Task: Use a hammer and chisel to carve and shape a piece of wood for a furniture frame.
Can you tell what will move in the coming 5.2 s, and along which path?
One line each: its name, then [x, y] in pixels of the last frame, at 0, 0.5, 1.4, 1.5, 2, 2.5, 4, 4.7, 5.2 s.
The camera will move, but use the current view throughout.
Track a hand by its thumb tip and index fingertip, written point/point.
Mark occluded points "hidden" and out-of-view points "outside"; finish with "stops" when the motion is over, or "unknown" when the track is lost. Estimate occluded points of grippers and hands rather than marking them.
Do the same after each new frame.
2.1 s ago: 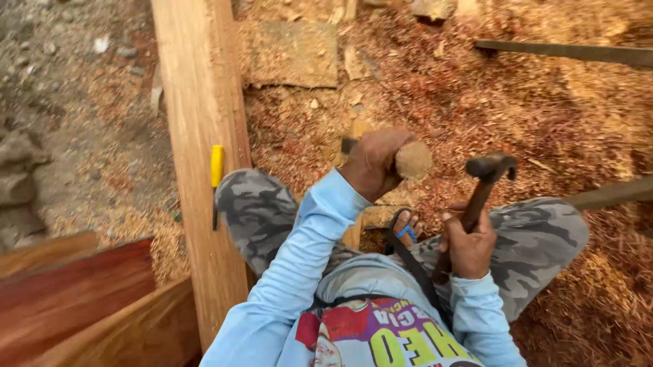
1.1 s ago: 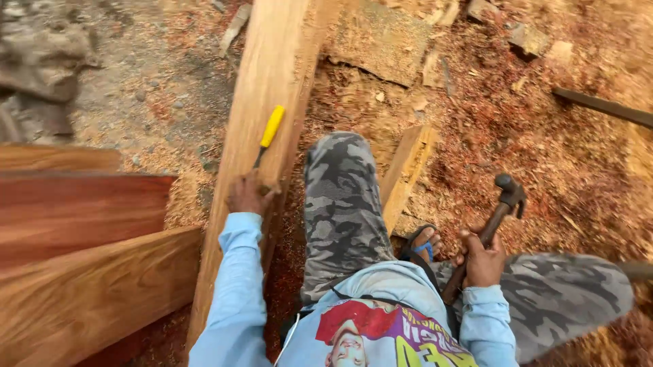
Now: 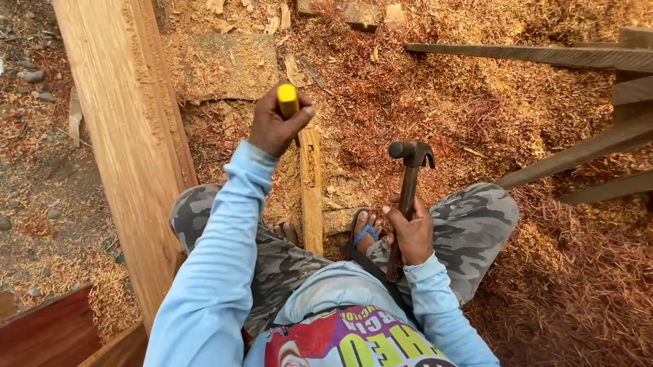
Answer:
claw hammer with dark wooden handle: [408, 190] [412, 182] [412, 177] [412, 176] [410, 175] [410, 171] [378, 111] [480, 204] [482, 221]
yellow-handled chisel: [291, 109] [316, 111] [319, 115] [319, 109] [323, 110] [324, 115] [318, 119] [292, 69] [304, 112]
left hand: [310, 110]/[303, 105] [325, 119]/[329, 109] [346, 121]/[333, 118] [346, 116]/[333, 110] [348, 111]/[329, 115] [349, 118]/[329, 123] [338, 124]/[331, 121] [310, 59]/[302, 74] [303, 110]/[313, 122]
right hand: [386, 207]/[391, 201] [390, 200]/[397, 193] [387, 197]/[396, 189] [387, 197]/[396, 188] [386, 198]/[396, 188] [385, 195]/[394, 183] [363, 141]/[374, 129] [450, 218]/[462, 209] [467, 228]/[483, 229]

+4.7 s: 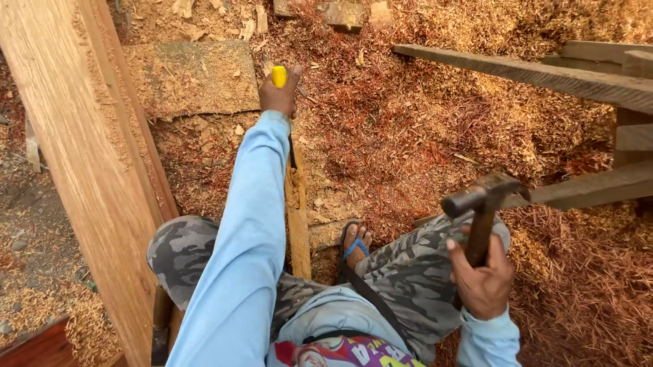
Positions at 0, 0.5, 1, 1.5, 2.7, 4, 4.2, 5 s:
claw hammer with dark wooden handle: [480, 229] [481, 242] [474, 225] [457, 211] [380, 31] [398, 52] [405, 38] [357, 73]
yellow-handled chisel: [281, 86] [293, 147] [305, 174] [277, 129] [301, 98] [294, 107] [294, 106] [308, 101]
left hand: [299, 71]/[292, 85] [294, 136]/[304, 143] [304, 178]/[300, 171] [298, 119]/[292, 124] [319, 97]/[312, 102] [316, 100]/[307, 111] [318, 100]/[309, 111] [322, 108]/[318, 110]
right hand: [449, 244]/[461, 234] [465, 249]/[482, 250] [459, 236]/[474, 238] [448, 229]/[462, 225] [376, 47]/[386, 39] [391, 91]/[403, 42] [391, 79]/[404, 30] [385, 88]/[377, 76]

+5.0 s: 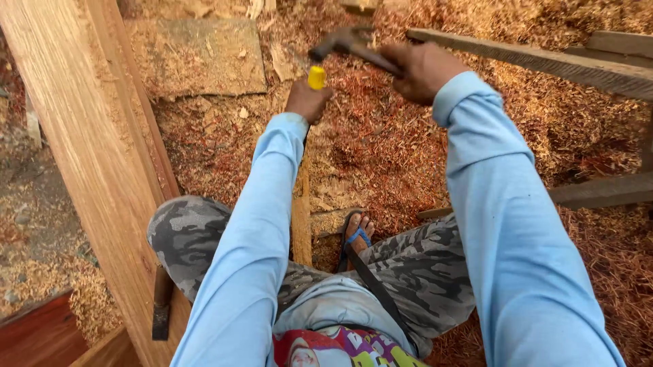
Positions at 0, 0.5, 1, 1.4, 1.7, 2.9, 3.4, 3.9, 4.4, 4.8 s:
claw hammer with dark wooden handle: [369, 55] [373, 24] [360, 76] [343, 98] [410, 26] [360, 70] [383, 65] [422, 157] [487, 192] [475, 179]
yellow-handled chisel: [315, 84] [313, 85] [316, 143] [313, 104] [308, 107] [304, 140] [309, 113] [303, 141] [307, 185] [318, 180]
left hand: [330, 93]/[325, 94] [330, 95]/[324, 95] [337, 142]/[323, 147] [331, 109]/[324, 114] [328, 109]/[320, 113] [327, 148]/[315, 155] [330, 117]/[322, 118] [331, 144]/[316, 158] [316, 200]/[307, 151] [314, 185]/[317, 175]
right hand: [398, 73]/[390, 60] [381, 64]/[374, 42] [382, 99]/[370, 68] [370, 105]/[352, 78] [398, 49]/[401, 23] [377, 112]/[369, 75] [376, 111]/[378, 75] [411, 185]/[427, 145] [459, 205]/[483, 182] [451, 197]/[479, 178]

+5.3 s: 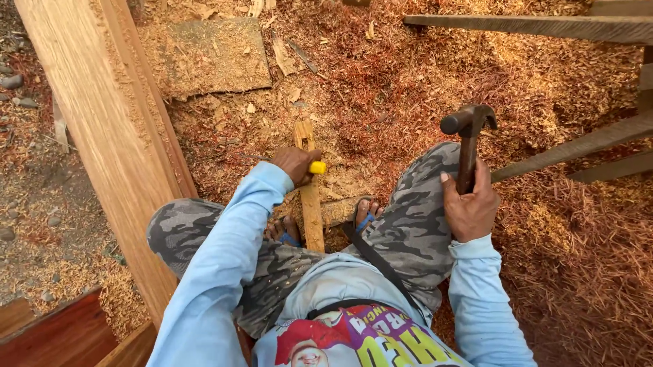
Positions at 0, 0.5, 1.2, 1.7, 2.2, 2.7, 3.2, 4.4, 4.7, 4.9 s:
claw hammer with dark wooden handle: [467, 156] [469, 157] [450, 167] [435, 171] [439, 176] [440, 170] [470, 262] [374, 264] [361, 260] [363, 237]
yellow-handled chisel: [314, 167] [232, 105] [287, 133] [289, 140] [247, 151] [275, 146] [329, 227] [319, 218] stops
left hand: [312, 172]/[315, 159] [260, 94]/[244, 101] [311, 125]/[299, 132] [317, 135]/[303, 139] [238, 126]/[243, 134] [295, 141]/[281, 137] [338, 252]/[345, 244] [326, 235]/[329, 226] [323, 232]/[329, 223] [321, 225]/[332, 219]
right hand: [444, 174]/[468, 156] [446, 176]/[468, 162] [434, 186]/[453, 172] [422, 187]/[437, 174] [426, 191]/[440, 181] [425, 186]/[442, 175] [438, 240]/[462, 250] [369, 255]/[379, 252] [370, 265]/[373, 254] [370, 249]/[373, 237]

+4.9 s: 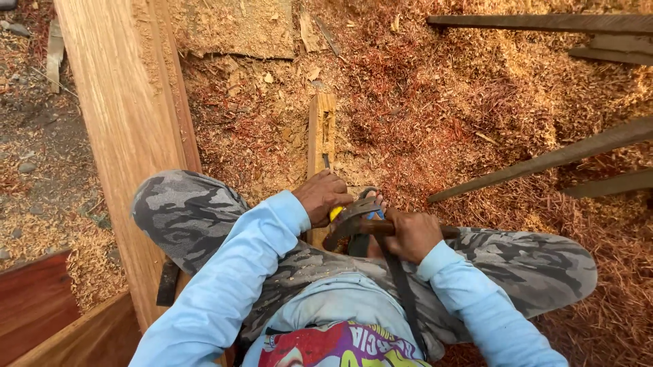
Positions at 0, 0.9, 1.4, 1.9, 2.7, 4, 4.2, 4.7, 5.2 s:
claw hammer with dark wooden handle: [377, 226] [410, 254] [395, 224] [393, 227] [396, 220] [392, 226] [392, 231] [380, 231] [397, 207]
yellow-handled chisel: [333, 202] [340, 207] [344, 194] [344, 199] [325, 201] [334, 200] [333, 198] [333, 198] [329, 148]
left hand: [334, 210]/[347, 205] [343, 229]/[361, 219] [360, 212]/[369, 198] [350, 214]/[364, 196] [327, 225]/[343, 219] [336, 229]/[350, 222] [334, 221]/[350, 214] [337, 207]/[349, 201] [347, 157]/[352, 156]
right hand: [383, 240]/[388, 228] [397, 243]/[415, 247] [408, 236]/[413, 228] [398, 236]/[402, 227] [396, 226]/[402, 219] [396, 237]/[396, 224] [398, 239]/[401, 230] [389, 236]/[393, 222] [394, 212]/[396, 195]

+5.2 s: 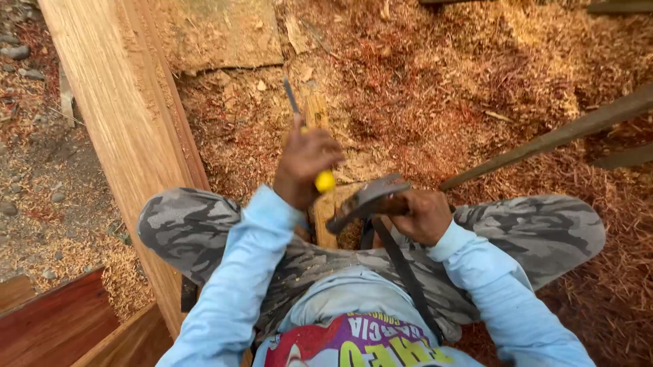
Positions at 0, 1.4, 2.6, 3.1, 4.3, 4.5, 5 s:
claw hammer with dark wooden handle: [388, 204] [429, 178] [416, 197] [409, 191] [387, 171] [397, 170] [409, 174]
yellow-handled chisel: [312, 151] [325, 91] [352, 123] [344, 116] [337, 162] [307, 69] [310, 83]
left hand: [331, 158]/[336, 157] [356, 95]/[341, 98] [378, 131]/[358, 123] [366, 123]/[355, 116] [361, 154]/[344, 154] [339, 60]/[326, 75] [341, 76]/[321, 88]
right hand: [386, 209]/[386, 192] [399, 190]/[409, 174] [382, 185]/[398, 169] [383, 172]/[395, 160] [382, 186]/[389, 179] [382, 185]/[393, 177] [389, 185]/[401, 173]

